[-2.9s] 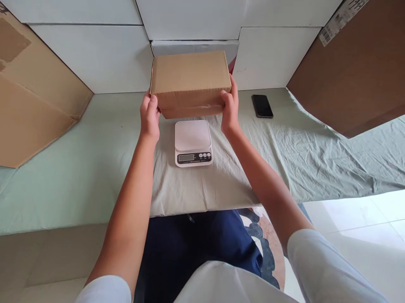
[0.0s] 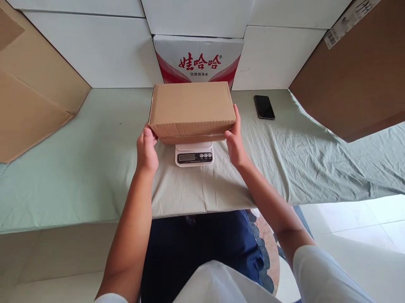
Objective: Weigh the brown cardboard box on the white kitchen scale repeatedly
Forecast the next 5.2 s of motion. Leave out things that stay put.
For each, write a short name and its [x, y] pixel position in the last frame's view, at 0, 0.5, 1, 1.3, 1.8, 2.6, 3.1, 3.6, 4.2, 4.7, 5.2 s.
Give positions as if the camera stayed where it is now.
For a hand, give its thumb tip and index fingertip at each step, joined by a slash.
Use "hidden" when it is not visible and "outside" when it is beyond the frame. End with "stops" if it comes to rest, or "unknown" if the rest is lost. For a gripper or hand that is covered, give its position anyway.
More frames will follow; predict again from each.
small brown cardboard box: [192, 113] [192, 116] [192, 117] [192, 117] [192, 118] [192, 118] [188, 83] [189, 93] [191, 98] [190, 98] [189, 94]
left hand: [142, 128]/[160, 118] [127, 130]/[162, 116] [118, 132]/[156, 113] [108, 132]/[146, 104] [129, 127]/[155, 105] [133, 129]/[161, 107] [122, 81]/[163, 77] [140, 84]/[166, 80] [145, 88]/[165, 84] [147, 89]/[171, 87] [139, 86]/[169, 84]
right hand: [223, 132]/[231, 102] [222, 134]/[231, 105] [225, 132]/[232, 105] [234, 128]/[238, 104] [227, 128]/[227, 108] [227, 129]/[225, 107] [222, 92]/[220, 69] [215, 95]/[212, 82] [220, 95]/[219, 86] [221, 93]/[211, 85] [222, 87]/[212, 78]

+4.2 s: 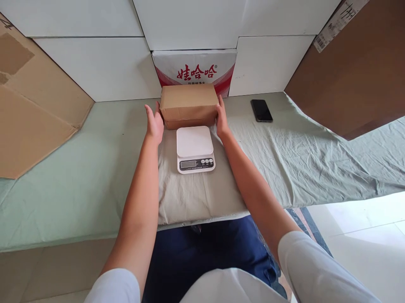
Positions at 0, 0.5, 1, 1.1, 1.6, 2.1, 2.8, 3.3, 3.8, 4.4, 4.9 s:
small brown cardboard box: [189, 106] [189, 106] [187, 102] [186, 98] [190, 121] [190, 127] stops
left hand: [145, 100]/[164, 95] [147, 100]/[170, 97] [140, 99]/[168, 94] [134, 95]/[164, 89] [127, 132]/[165, 116] [129, 138]/[164, 119] [131, 137]/[165, 119] [132, 136]/[162, 116] [127, 137]/[158, 117] [104, 142]/[137, 120] [114, 138]/[144, 117]
right hand: [217, 102]/[216, 93] [218, 100]/[208, 92] [218, 95]/[208, 86] [219, 90]/[208, 80] [229, 122]/[220, 106] [228, 125]/[220, 110] [231, 126]/[221, 112] [231, 126]/[222, 111] [234, 125]/[227, 109] [259, 118]/[252, 105] [241, 121]/[232, 104]

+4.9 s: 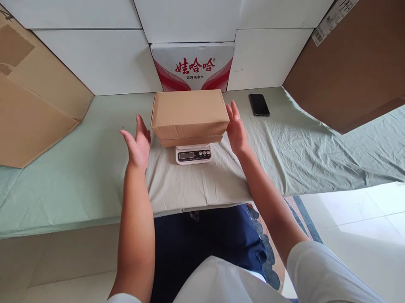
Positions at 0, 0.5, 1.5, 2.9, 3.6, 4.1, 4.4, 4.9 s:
small brown cardboard box: [190, 118] [190, 118] [189, 119] [187, 119] [182, 86] [187, 95] [187, 99] [188, 99]
left hand: [115, 128]/[144, 110] [135, 132]/[162, 114] [137, 130]/[166, 116] [135, 131]/[165, 117] [120, 88]/[161, 86] [146, 92]/[167, 90] [148, 95]/[170, 93] [111, 96]/[132, 87]
right hand: [237, 112]/[229, 97] [229, 118]/[223, 101] [226, 119]/[220, 102] [211, 127]/[218, 103] [216, 92]/[213, 69] [211, 91]/[207, 79] [210, 95]/[209, 85] [243, 82]/[243, 77]

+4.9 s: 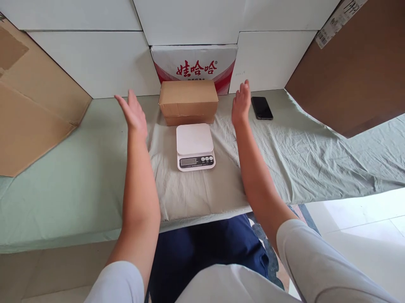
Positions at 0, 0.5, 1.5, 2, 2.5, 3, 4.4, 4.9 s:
small brown cardboard box: [189, 103] [188, 102] [185, 89] [183, 93] [192, 122] stops
left hand: [109, 100]/[131, 90] [145, 100]/[166, 96] [135, 91]/[163, 87] [125, 98]/[157, 88] [141, 137]/[167, 121] [141, 138]/[165, 123] [129, 140]/[148, 120] [132, 139]/[152, 121]
right hand: [246, 85]/[245, 79] [220, 96]/[212, 90] [225, 82]/[210, 79] [229, 79]/[207, 79] [236, 117]/[217, 107] [236, 120]/[218, 111] [243, 119]/[231, 112] unknown

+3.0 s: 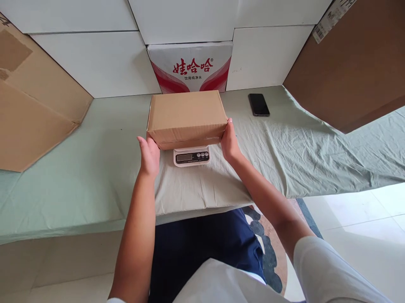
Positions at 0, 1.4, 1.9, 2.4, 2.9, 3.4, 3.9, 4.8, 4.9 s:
left hand: [137, 134]/[162, 120] [127, 136]/[146, 118] [129, 135]/[149, 118] [128, 136]/[155, 120] [129, 135]/[157, 120] [128, 135]/[158, 122] [128, 135]/[158, 121] [129, 135]/[159, 124] [129, 135]/[159, 125]
right hand: [229, 116]/[214, 107] [237, 115]/[227, 109] unknown

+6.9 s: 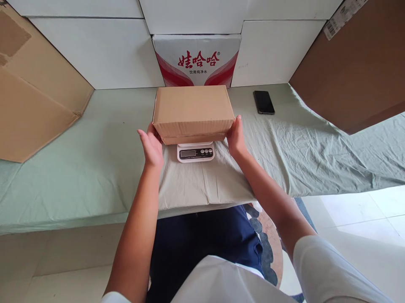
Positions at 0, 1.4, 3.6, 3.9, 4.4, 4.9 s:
small brown cardboard box: [194, 115] [188, 92] [188, 94] [189, 94] [184, 83] [190, 104]
left hand: [133, 129]/[163, 118] [152, 92]/[167, 90] [146, 93]/[167, 91] [148, 94]/[170, 96] [144, 88]/[163, 90] [144, 130]/[161, 114]
right hand: [241, 111]/[218, 111] [219, 89]/[211, 83] [217, 93]/[209, 93] [212, 93]/[208, 92] [209, 84]/[208, 78] [218, 125]/[225, 95]

